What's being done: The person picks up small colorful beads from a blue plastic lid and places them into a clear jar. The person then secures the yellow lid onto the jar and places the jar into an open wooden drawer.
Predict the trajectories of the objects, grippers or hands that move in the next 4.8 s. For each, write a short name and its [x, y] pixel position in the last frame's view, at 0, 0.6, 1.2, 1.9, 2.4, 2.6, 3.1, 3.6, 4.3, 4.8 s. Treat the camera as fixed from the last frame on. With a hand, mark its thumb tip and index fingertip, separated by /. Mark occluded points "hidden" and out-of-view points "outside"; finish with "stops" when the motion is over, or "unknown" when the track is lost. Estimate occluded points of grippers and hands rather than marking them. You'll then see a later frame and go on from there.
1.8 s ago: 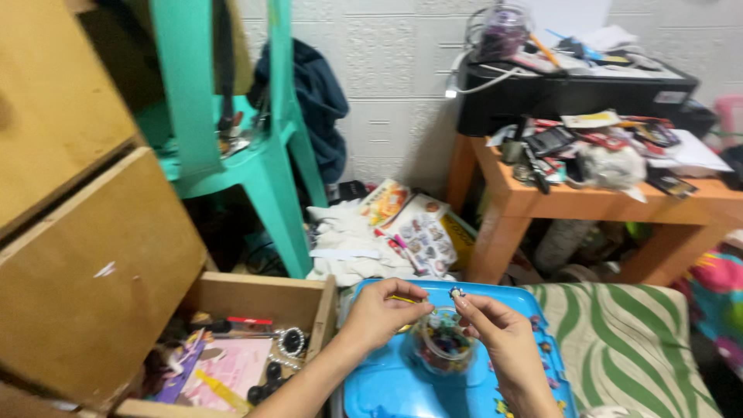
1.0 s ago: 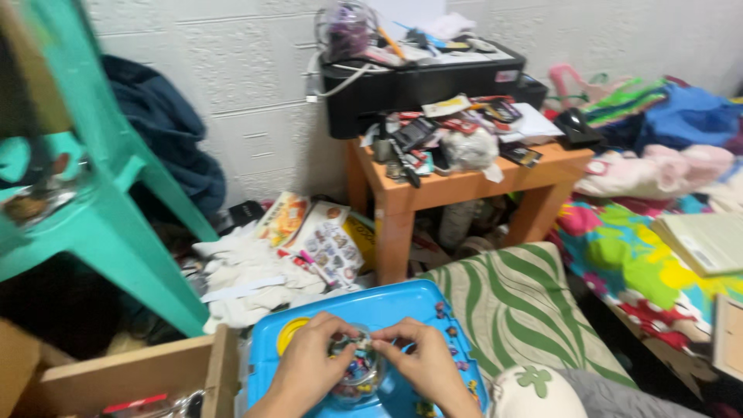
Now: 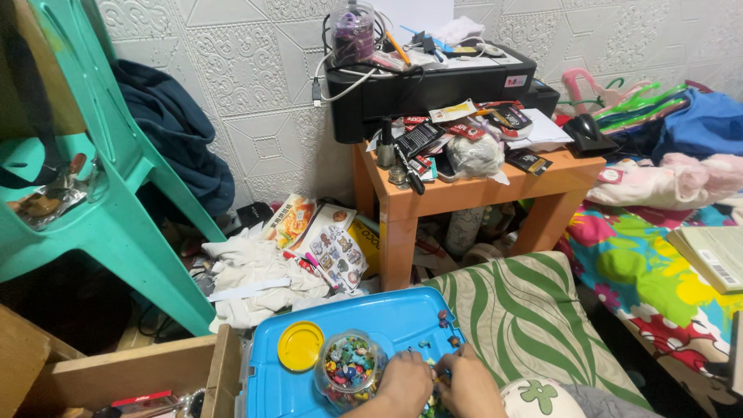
yellow figure bead: hidden hidden [319, 307] [155, 343] [143, 342] [149, 334] [147, 345] [201, 338] [358, 301] [352, 312]
gray and teal figure bead: hidden hidden [230, 338] [114, 360] [97, 370] [98, 369] [100, 375] [144, 367] hidden hidden
left hand: [423, 384]/[416, 371] [427, 387]/[434, 366] [225, 351]/[218, 337] [97, 376]/[113, 353] [77, 385]/[99, 364] [77, 384]/[95, 367] [76, 384]/[97, 373] [119, 372]/[137, 359] [313, 313]/[318, 305] [313, 315]/[324, 306]
right hand: [442, 385]/[437, 368] [447, 375]/[450, 362] [325, 316]/[327, 303] [168, 347]/[168, 332] [159, 342]/[152, 340] [167, 333]/[159, 338] [164, 338]/[151, 351] [213, 329]/[205, 328] [361, 310]/[355, 293] [367, 314]/[360, 301]

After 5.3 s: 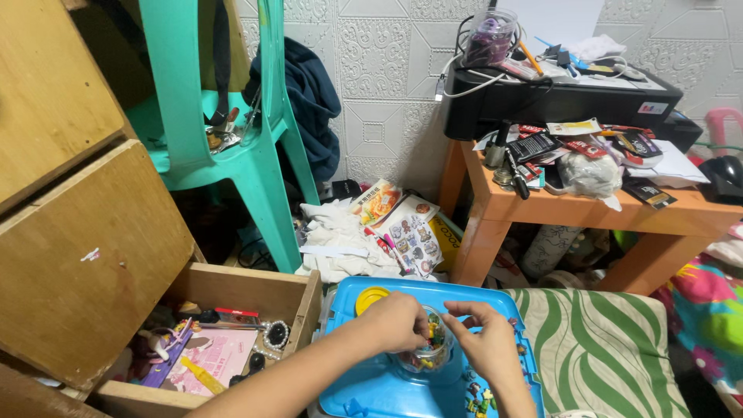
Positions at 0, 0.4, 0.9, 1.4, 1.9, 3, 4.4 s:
clear round jar of colorful beads: [426, 344] [429, 336] [434, 311] [433, 323] [435, 310] [420, 296] [423, 309]
left hand: [420, 343]/[421, 334] [412, 343]/[418, 298] [433, 373]/[420, 280] [438, 369]/[417, 275] [447, 370]/[423, 275] [426, 347]/[406, 254] [438, 345]/[404, 280]
right hand: [447, 320]/[450, 306] [418, 375]/[441, 302] [411, 334]/[436, 288] [411, 354]/[437, 290] [410, 332]/[441, 279] [411, 332]/[449, 258] [473, 369]/[481, 355]

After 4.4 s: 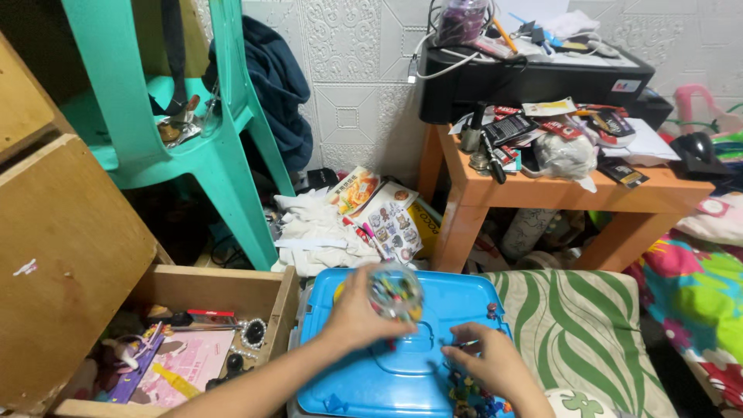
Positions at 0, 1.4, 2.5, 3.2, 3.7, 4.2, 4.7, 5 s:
clear round jar of colorful beads: [395, 295] [408, 331] stops
orange figure bead: hidden hidden [459, 284] [394, 273] [371, 269] [362, 266] [374, 264] [427, 268]
green figure bead: hidden hidden [417, 283] [373, 276] [357, 291] [348, 296] [358, 304] [354, 303]
left hand: [410, 331]/[375, 266] [465, 380]/[460, 370] [410, 290]/[416, 282] [365, 280]/[378, 273] [362, 275]/[364, 270] [360, 274]/[368, 266] [370, 281]/[380, 276] [357, 286]/[379, 278]
right hand: [446, 351]/[454, 336] [472, 364]/[472, 354] [469, 294]/[462, 282] [411, 280]/[402, 268] [379, 283]/[380, 268] [370, 287]/[372, 277] [377, 285]/[382, 283] [430, 282]/[436, 281]

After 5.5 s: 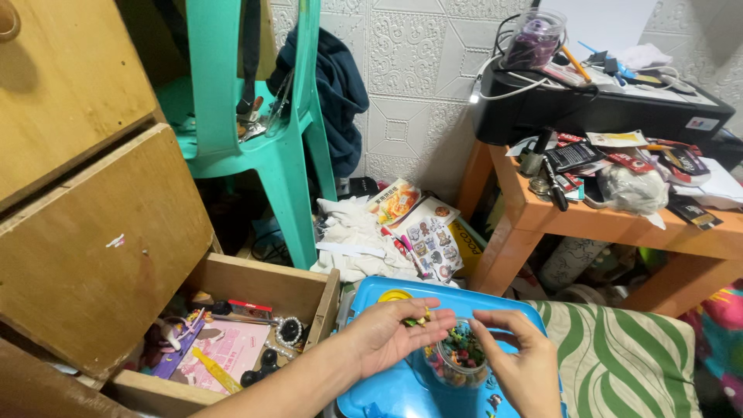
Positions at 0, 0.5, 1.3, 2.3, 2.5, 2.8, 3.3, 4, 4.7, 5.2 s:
green figure bead: [411, 322] [419, 318] hidden hidden hidden hidden [427, 320] hidden hidden [466, 315]
cream and black figure bead: [425, 317] [436, 314] [442, 305] [454, 313] [462, 315] [466, 319] [482, 310] [468, 320] hidden hidden
left hand: [422, 308]/[435, 304] [428, 304]/[445, 304] [438, 301]/[451, 303] [446, 313]/[451, 309] [452, 315]/[459, 312] [454, 316]/[462, 313] [428, 311]/[447, 304] [423, 299]/[431, 302] [450, 307]/[448, 320] [448, 311]/[456, 313]
right hand: [476, 326]/[480, 314] [447, 326]/[445, 312] [511, 309]/[493, 299] [479, 329]/[476, 320] [466, 336]/[464, 311] [465, 336]/[465, 310] [483, 327]/[483, 305] [467, 332]/[469, 313] [464, 328]/[462, 314] [480, 333]/[477, 313]

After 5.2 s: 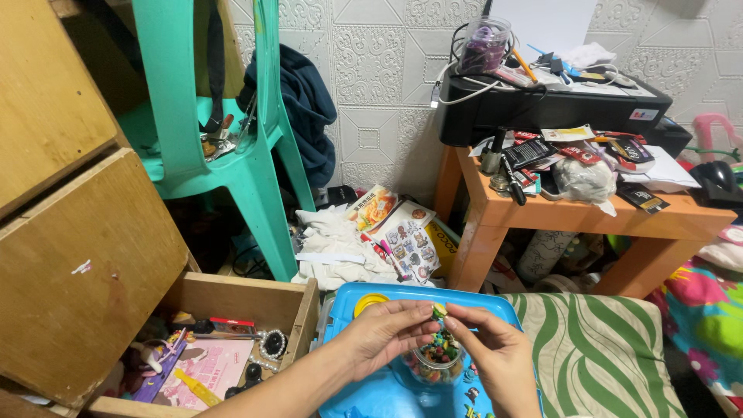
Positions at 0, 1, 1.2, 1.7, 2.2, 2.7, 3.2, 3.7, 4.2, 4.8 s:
dark blue and purple figure bead: hidden hidden hidden hidden hidden hidden [508, 317] [456, 307] [413, 275] [414, 277]
left hand: [421, 309]/[430, 310] [494, 397]/[506, 378] [497, 391]/[493, 352] [497, 402]/[492, 390] [490, 411]/[488, 398] [486, 407]/[495, 391] [513, 345]/[502, 316] [453, 314]/[449, 302] [399, 273]/[405, 264] [398, 271]/[411, 286]
right hand: [453, 327]/[450, 308] [518, 346]/[512, 330] [503, 346]/[499, 323] [517, 348]/[509, 339] [502, 367]/[496, 359] [506, 368]/[503, 360] [526, 325]/[514, 313] [473, 317]/[466, 305] [474, 319]/[473, 313] [469, 321]/[459, 303]

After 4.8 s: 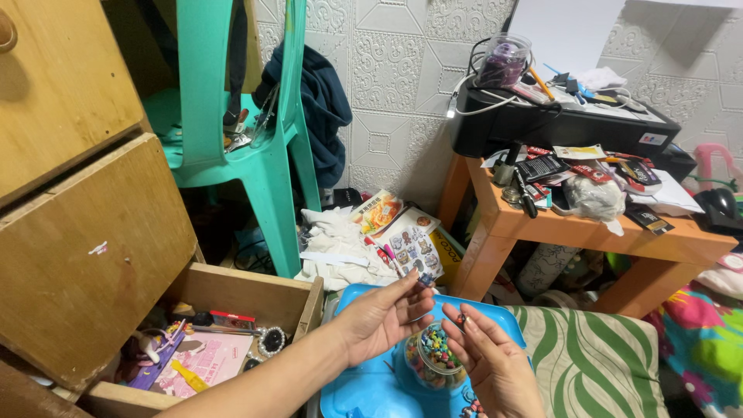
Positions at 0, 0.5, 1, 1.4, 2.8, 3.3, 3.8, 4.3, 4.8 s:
dark blue and purple figure bead: [425, 279] [424, 330] hidden hidden hidden hidden hidden hidden hidden
small dark red bead: [461, 318] [461, 334] hidden hidden hidden hidden hidden hidden hidden
light blue figure bead: hidden hidden hidden [490, 402] [244, 324] [248, 294] [200, 302] [231, 287] [378, 254]
blue and yellow-green figure beads: hidden hidden hidden hidden hidden [493, 348] [448, 289] [411, 273] [265, 278]
left hand: [409, 273]/[421, 288] [417, 320]/[423, 334] [455, 388]/[456, 386] outside/[473, 405] unknown
right hand: [475, 326]/[464, 309] [472, 334]/[467, 326] [493, 362]/[497, 354] [480, 413]/[479, 391] [263, 319]/[254, 315] [275, 288]/[261, 285] [243, 273]/[229, 271] [306, 256]/[293, 254] [407, 259]/[393, 250]

